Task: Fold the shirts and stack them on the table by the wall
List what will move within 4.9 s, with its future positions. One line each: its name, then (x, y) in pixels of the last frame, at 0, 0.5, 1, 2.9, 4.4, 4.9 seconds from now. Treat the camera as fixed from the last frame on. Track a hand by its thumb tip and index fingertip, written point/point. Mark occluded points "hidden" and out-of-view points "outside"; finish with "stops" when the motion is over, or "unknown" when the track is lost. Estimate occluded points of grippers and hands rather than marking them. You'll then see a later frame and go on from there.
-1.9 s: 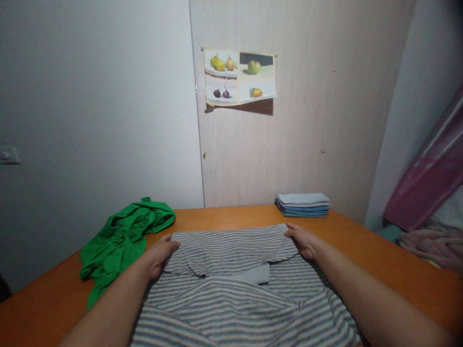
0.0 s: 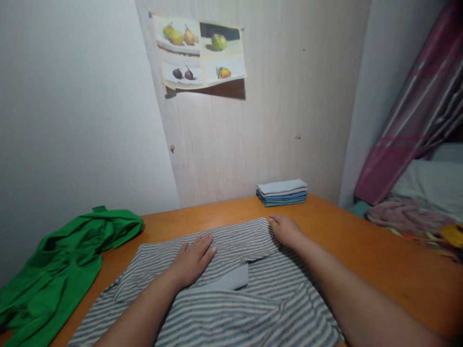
grey and white striped shirt: (221, 287) (219, 286) (220, 290) (211, 310) (217, 267) (215, 268)
left hand: (215, 250)/(212, 238) (216, 253)/(215, 240) (218, 255)/(215, 240) (147, 327)/(140, 324) (148, 249)/(142, 250) unknown
right hand: (270, 220)/(266, 220) (265, 222)/(267, 222) (251, 233)/(250, 235) (260, 295)/(258, 287) (266, 223)/(269, 224) unknown

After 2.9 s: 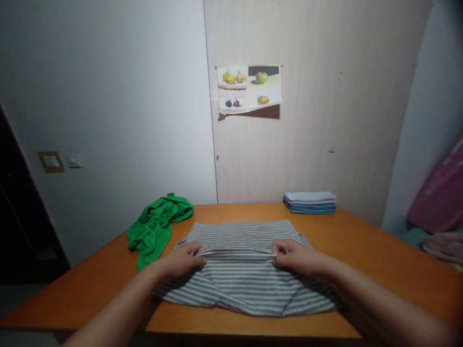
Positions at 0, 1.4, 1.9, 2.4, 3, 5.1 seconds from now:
grey and white striped shirt: (242, 270) (245, 250) (243, 251) (241, 252) (239, 247) (243, 254)
left hand: (207, 262)/(202, 262) (199, 225)/(196, 225) unknown
right hand: (280, 265)/(279, 261) (290, 224)/(292, 225) unknown

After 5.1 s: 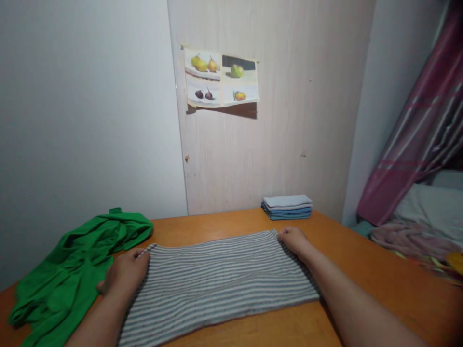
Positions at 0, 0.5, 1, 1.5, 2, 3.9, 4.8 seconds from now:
grey and white striped shirt: (221, 280) (218, 280) (219, 282) (220, 278) (218, 276) (223, 277) (236, 274)
right hand: (280, 237)/(281, 239) (279, 234)/(277, 236) (249, 255)/(252, 242) (243, 256)/(246, 242) (235, 287)/(233, 262) unknown

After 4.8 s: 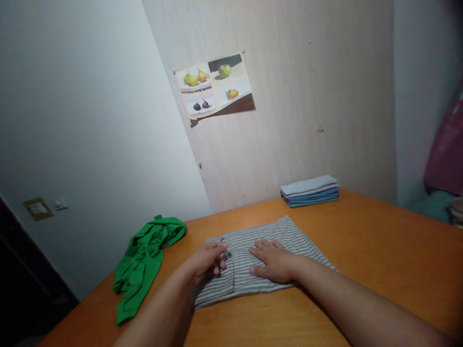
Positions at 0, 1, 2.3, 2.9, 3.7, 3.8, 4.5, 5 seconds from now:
grey and white striped shirt: (253, 260) (255, 260) (244, 257) (233, 258) (232, 267) (233, 266) (244, 263) (244, 264)
left hand: (226, 244)/(224, 254) (243, 264)/(230, 247) (269, 303)/(274, 270) (252, 284)/(252, 293) (203, 235)/(207, 241) (203, 238)/(205, 242) (208, 244)/(207, 243) (212, 260)/(210, 251)

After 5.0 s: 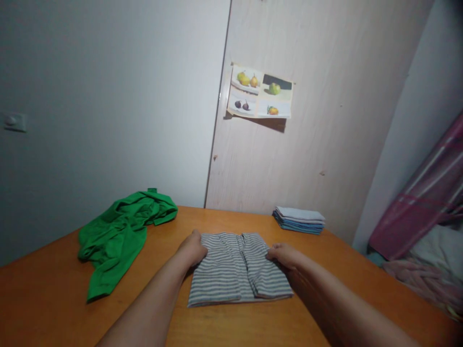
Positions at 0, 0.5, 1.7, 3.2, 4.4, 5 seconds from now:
grey and white striped shirt: (236, 267) (243, 271) (233, 263) (252, 268) (243, 256) (241, 254)
left hand: (202, 253)/(203, 244) (212, 241)/(211, 245) unknown
right hand: (268, 260)/(272, 260) (269, 254)/(265, 254) (246, 302)/(238, 296) (267, 248)/(259, 246) (287, 270)/(284, 264) (280, 265)/(279, 266)

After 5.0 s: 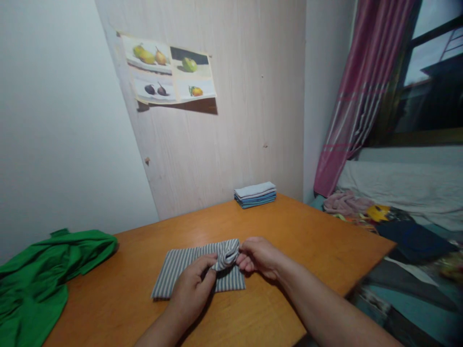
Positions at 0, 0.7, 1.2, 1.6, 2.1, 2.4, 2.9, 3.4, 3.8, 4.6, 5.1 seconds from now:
grey and white striped shirt: (197, 262) (201, 262) (202, 264) (202, 264) (209, 271) (211, 270) (212, 269) (200, 270) (199, 272) (209, 268) (215, 266)
left hand: (215, 268)/(223, 267) (221, 289)/(227, 289) (222, 283)/(221, 295) (217, 282)/(217, 290) (196, 255)/(200, 248) (194, 266)/(191, 253) (194, 267)/(186, 254) (191, 267)/(187, 254) (184, 266)/(178, 257) (158, 257)/(167, 263) (155, 254)/(163, 260)
right hand: (239, 251)/(238, 254) (235, 246)/(240, 242) (238, 253)/(239, 235) (242, 249)/(240, 242) (219, 276)/(222, 248) (221, 278)/(226, 249) (225, 279)/(230, 249) (195, 275)/(203, 249) (196, 280)/(205, 253) unknown

